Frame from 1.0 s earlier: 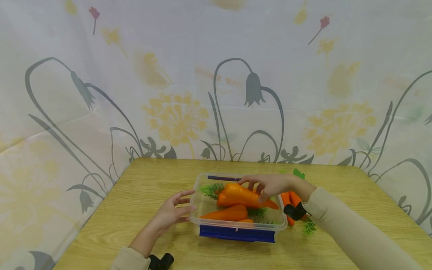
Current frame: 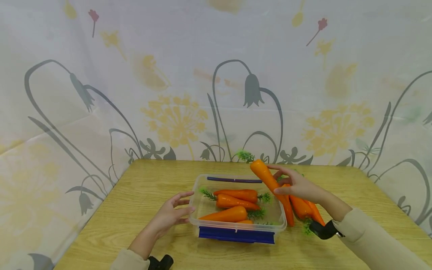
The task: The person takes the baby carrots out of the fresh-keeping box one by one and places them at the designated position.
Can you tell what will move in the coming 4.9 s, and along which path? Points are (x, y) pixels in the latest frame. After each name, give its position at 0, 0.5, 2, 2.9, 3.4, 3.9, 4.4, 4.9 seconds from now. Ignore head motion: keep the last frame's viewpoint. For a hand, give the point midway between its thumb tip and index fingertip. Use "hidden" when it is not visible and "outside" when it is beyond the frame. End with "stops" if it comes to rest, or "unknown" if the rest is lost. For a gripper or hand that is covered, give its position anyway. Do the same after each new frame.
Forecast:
orange carrot with green top: (268, 178) (281, 182) (317, 197) (321, 205) (318, 206) (315, 201) stops
right hand: (270, 177) (284, 180) (318, 194) (320, 202) (319, 200) (308, 187) (296, 177) (279, 171)

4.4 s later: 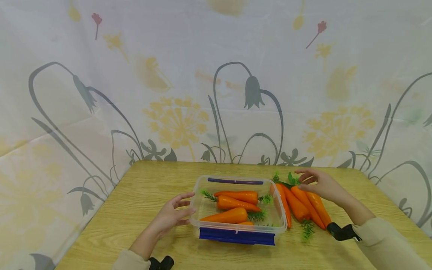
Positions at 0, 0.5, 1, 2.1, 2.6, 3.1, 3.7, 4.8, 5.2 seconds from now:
orange carrot with green top: (240, 196) (240, 196) (240, 196) (240, 198) (241, 199) (239, 190) (247, 177) (287, 177) (299, 180)
right hand: (296, 178) (279, 172) (265, 175) (245, 199) (242, 204) (242, 196) (247, 185) (283, 181) (296, 185)

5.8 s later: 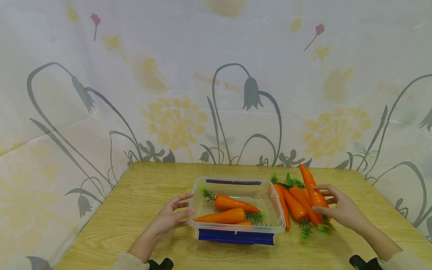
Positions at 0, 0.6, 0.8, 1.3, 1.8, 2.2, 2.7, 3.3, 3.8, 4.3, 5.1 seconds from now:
orange carrot with green top: (313, 191) (326, 200) (330, 203) (332, 214) stops
right hand: (312, 196) (326, 205) (330, 208) (331, 212) (326, 200) (314, 189) (300, 181) (278, 175) (257, 176) (240, 188) (236, 204)

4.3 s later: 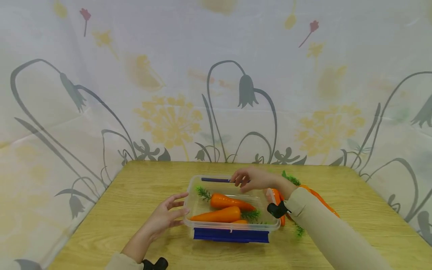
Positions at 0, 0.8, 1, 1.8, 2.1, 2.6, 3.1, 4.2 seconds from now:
orange carrot with green top: (230, 202) (231, 201) (231, 201) (237, 195) (242, 192) (256, 188) (271, 184) (301, 193)
right hand: (236, 187) (231, 202) (231, 203) (236, 197) (241, 194) (254, 189) (270, 185) (298, 194)

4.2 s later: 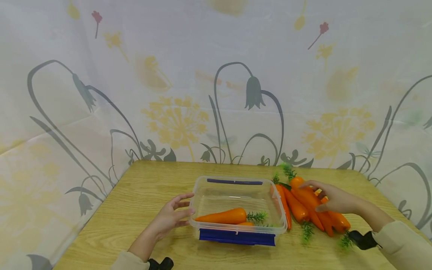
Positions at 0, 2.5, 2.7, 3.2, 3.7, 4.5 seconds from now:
orange carrot with green top: (308, 197) (338, 208) (344, 206) stops
right hand: (305, 197) (335, 201) (331, 196) (319, 188) (310, 185) (287, 179)

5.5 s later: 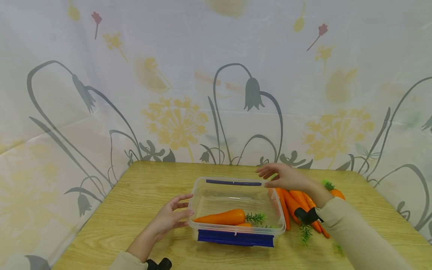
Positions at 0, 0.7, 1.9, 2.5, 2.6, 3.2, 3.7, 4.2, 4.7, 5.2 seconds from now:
orange carrot with green top: (224, 218) (224, 218) (228, 208) (229, 207) (229, 205) (237, 200) (252, 190) (269, 186) (286, 185) (303, 193)
right hand: (261, 178) (241, 188) (236, 208) (234, 210) (235, 208) (242, 203) (255, 194) (269, 190) (284, 188) (304, 195)

